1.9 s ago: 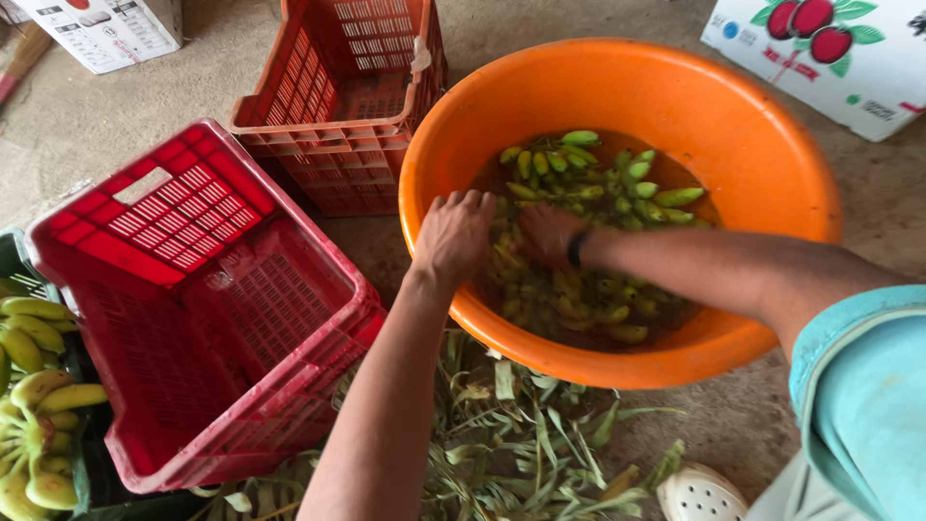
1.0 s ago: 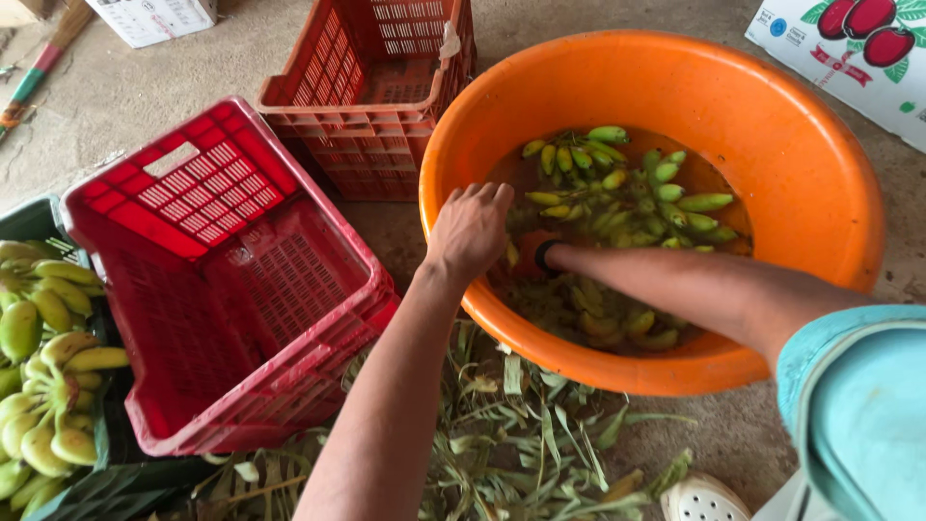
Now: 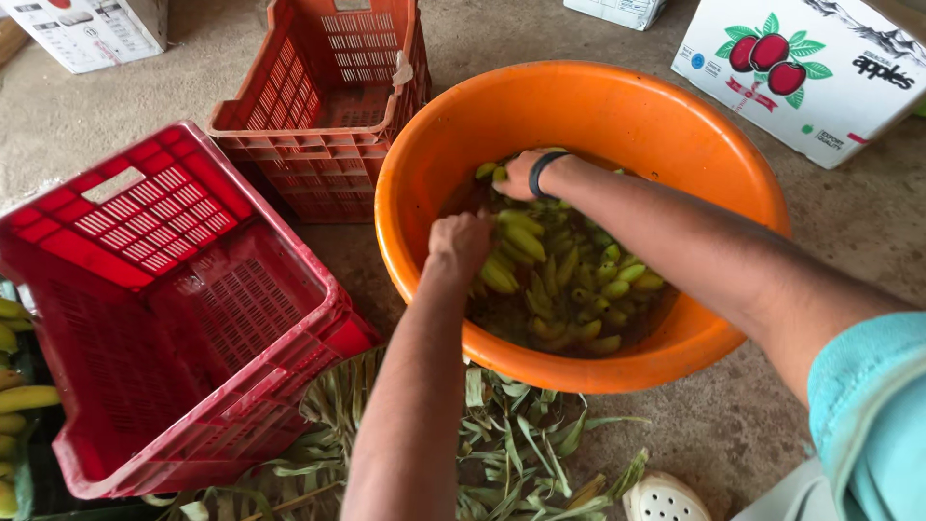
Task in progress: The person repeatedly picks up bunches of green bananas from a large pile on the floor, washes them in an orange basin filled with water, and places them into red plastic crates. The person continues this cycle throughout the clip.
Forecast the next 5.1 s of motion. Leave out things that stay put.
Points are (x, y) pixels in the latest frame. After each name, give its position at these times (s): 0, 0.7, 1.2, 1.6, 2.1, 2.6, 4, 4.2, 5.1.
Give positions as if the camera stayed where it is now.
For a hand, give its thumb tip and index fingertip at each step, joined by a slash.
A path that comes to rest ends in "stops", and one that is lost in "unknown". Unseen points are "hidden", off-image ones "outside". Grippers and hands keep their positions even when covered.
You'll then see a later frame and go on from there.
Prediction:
green banana bunch: (509, 249) (534, 257) (488, 185) (476, 228) (478, 220) (305, 192) hidden hidden hidden
left hand: (492, 238)/(482, 210) (509, 258)/(506, 244) (483, 181)/(468, 129) (474, 225)/(449, 180) (481, 221)/(434, 187) (294, 190)/(256, 175) (227, 221)/(221, 186) (387, 196)/(398, 169) (461, 237)/(474, 212)
right hand: (496, 187)/(521, 180) (553, 223)/(554, 217) (482, 197)/(462, 114) (481, 224)/(436, 174) (489, 211)/(443, 181) (302, 189)/(243, 118) (366, 187)/(385, 180) (482, 178)/(494, 176) (530, 235)/(525, 236)

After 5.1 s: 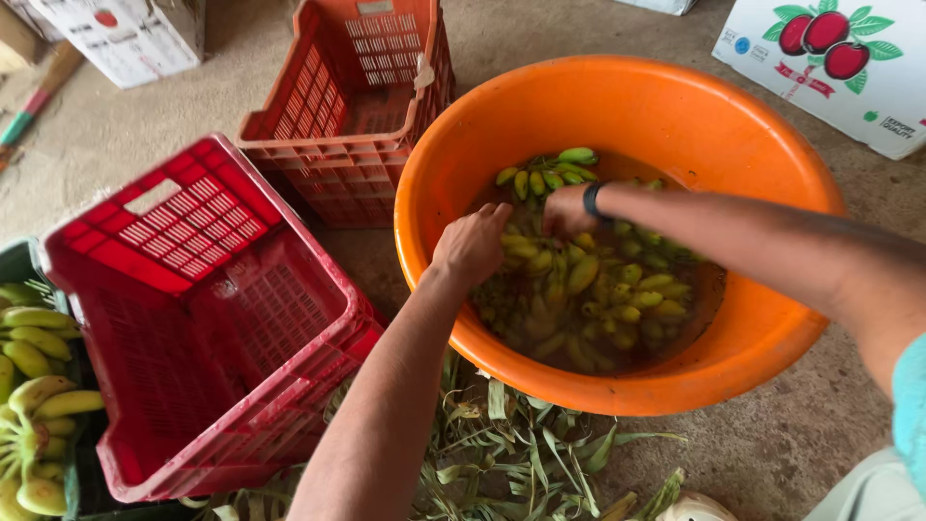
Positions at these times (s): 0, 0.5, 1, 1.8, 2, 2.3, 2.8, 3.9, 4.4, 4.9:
green banana bunch: (532, 249) (528, 232) (474, 186) (459, 173) (450, 181) (458, 200) (340, 214) outside outside hidden
green banana bunch: hidden hidden (540, 254) (557, 167) (546, 151) (537, 124) (379, 176) outside outside outside
left hand: (490, 243)/(503, 217) (547, 250)/(513, 222) (497, 202)/(450, 185) (443, 154)/(424, 159) (431, 172)/(420, 183) (432, 189)/(431, 190) (277, 174)/(345, 154) outside outside outside
right hand: (560, 240)/(555, 240) (528, 204)/(516, 208) (564, 332)/(522, 297) (571, 146)/(551, 113) (558, 137)/(538, 100) (533, 110)/(510, 73) (415, 237)/(343, 230) (21, 485)/outside (122, 479)/(71, 473) (230, 390)/(184, 384)

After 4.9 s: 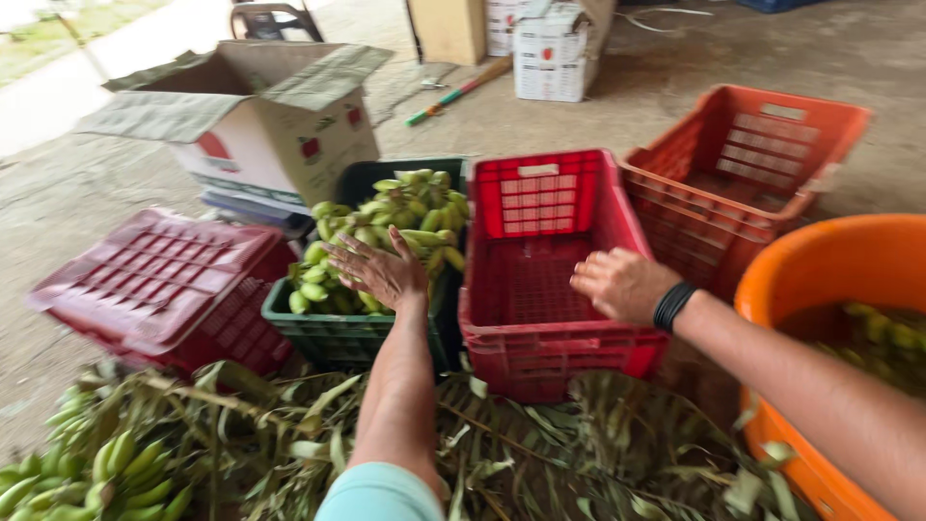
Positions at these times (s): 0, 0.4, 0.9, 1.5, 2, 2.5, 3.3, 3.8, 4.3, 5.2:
green banana bunch: hidden hidden hidden hidden hidden outside (925, 286) outside (887, 287) (915, 308)
left hand: (390, 224)/(333, 231) (649, 186)/(611, 156) outside/(922, 273) (900, 325)/(897, 314) (912, 333)/outside (915, 399)/(924, 331) (924, 321)/(898, 278) (917, 344)/(913, 298) (897, 311)/(858, 295) (915, 337)/(880, 310)
right hand: (599, 302)/(577, 279) (817, 254)/(818, 246) (918, 381)/(915, 360) (836, 369)/(843, 353) (855, 380)/(875, 369) (892, 337)/(912, 354) (810, 483)/(815, 476) (844, 458)/(853, 456) (873, 428)/(877, 415) (874, 453)/(876, 457)

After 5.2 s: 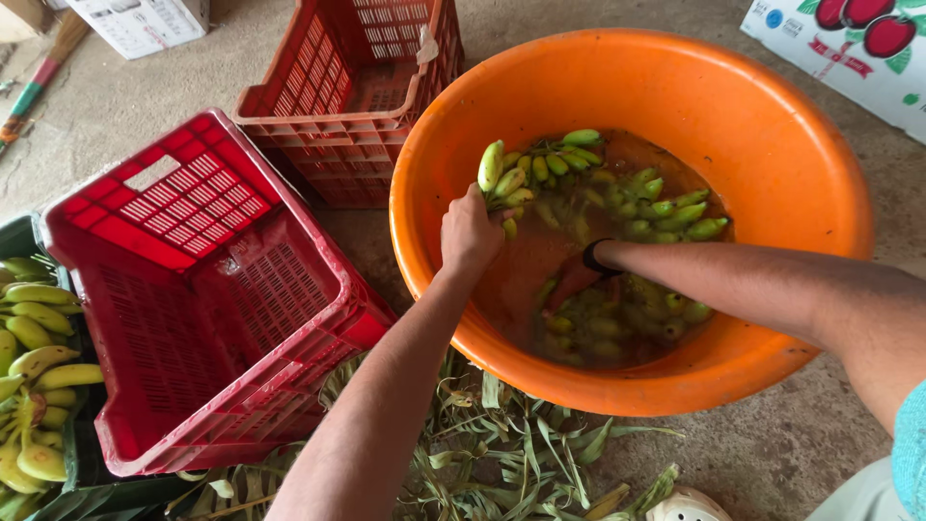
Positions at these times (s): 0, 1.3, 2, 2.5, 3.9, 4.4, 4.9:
green banana bunch: (503, 182) (546, 242) (543, 229) (547, 213) (486, 128) (482, 157) (438, 142)
left hand: (514, 209)/(485, 197) (536, 289)/(527, 279) (531, 288)/(523, 275) (528, 231)/(509, 216) (456, 171)/(429, 148) (460, 189)/(432, 164) (402, 188)/(373, 166)
right hand: (547, 312)/(561, 300) (551, 290)/(560, 264) (554, 266)/(567, 239) (554, 232)/(565, 202) (490, 148)/(481, 91) (484, 171)/(476, 121) (437, 164)/(424, 106)

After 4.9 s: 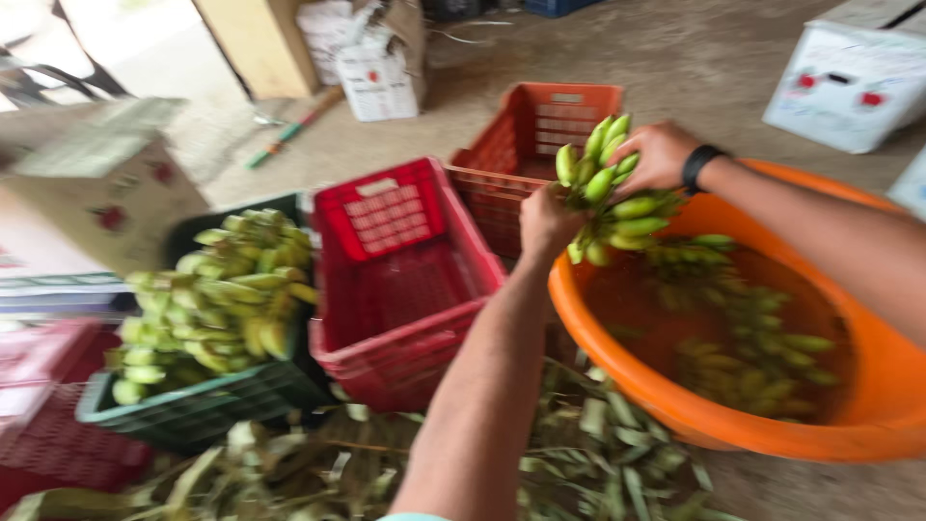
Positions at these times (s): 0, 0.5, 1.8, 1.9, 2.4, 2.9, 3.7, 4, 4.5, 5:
green banana bunch: (611, 191) (434, 176) (241, 217) (235, 216) (221, 219) stops
green banana bunch: hidden hidden hidden hidden hidden hidden hidden (726, 361) (709, 279) (638, 302)
left hand: (591, 206)/(572, 189) (352, 172)/(345, 175) (159, 226)/(157, 220) (166, 230)/(158, 219) (223, 201)/(169, 184) (555, 236)/(569, 230) (642, 309)/(640, 306) (677, 257)/(681, 241) (695, 289)/(678, 236) (633, 295)/(623, 280)
right hand: (614, 200)/(614, 162) (433, 140)/(443, 140) (362, 242)/(343, 241) (429, 279)/(413, 277) (551, 331)/(534, 325) (631, 263)/(637, 256) (707, 409)/(694, 388) (704, 393)/(693, 376) (698, 271)/(695, 265) (703, 311)/(701, 298)

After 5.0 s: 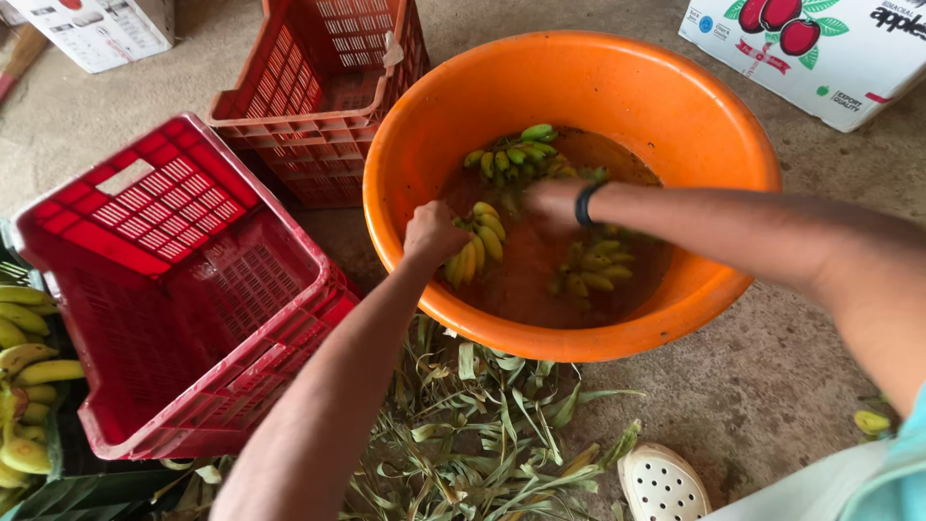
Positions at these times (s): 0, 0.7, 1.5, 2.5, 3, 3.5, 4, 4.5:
green banana bunch: (476, 242) (549, 228) (542, 214) (432, 139) (420, 162) (347, 161) (165, 274) (209, 346)
left hand: (467, 238)/(455, 222) (504, 219)/(498, 208) (498, 219)/(487, 208) (415, 164)/(396, 162) (402, 189)/(383, 179) (319, 179)/(313, 179) (117, 293)/(112, 299) (183, 357)/(182, 349)
right hand: (541, 228)/(537, 214) (577, 213)/(571, 209) (552, 185)/(544, 178) (448, 94)/(449, 86) (440, 121)/(442, 113) (351, 114)/(348, 107) (169, 254)/(154, 240) (255, 336)/(245, 343)

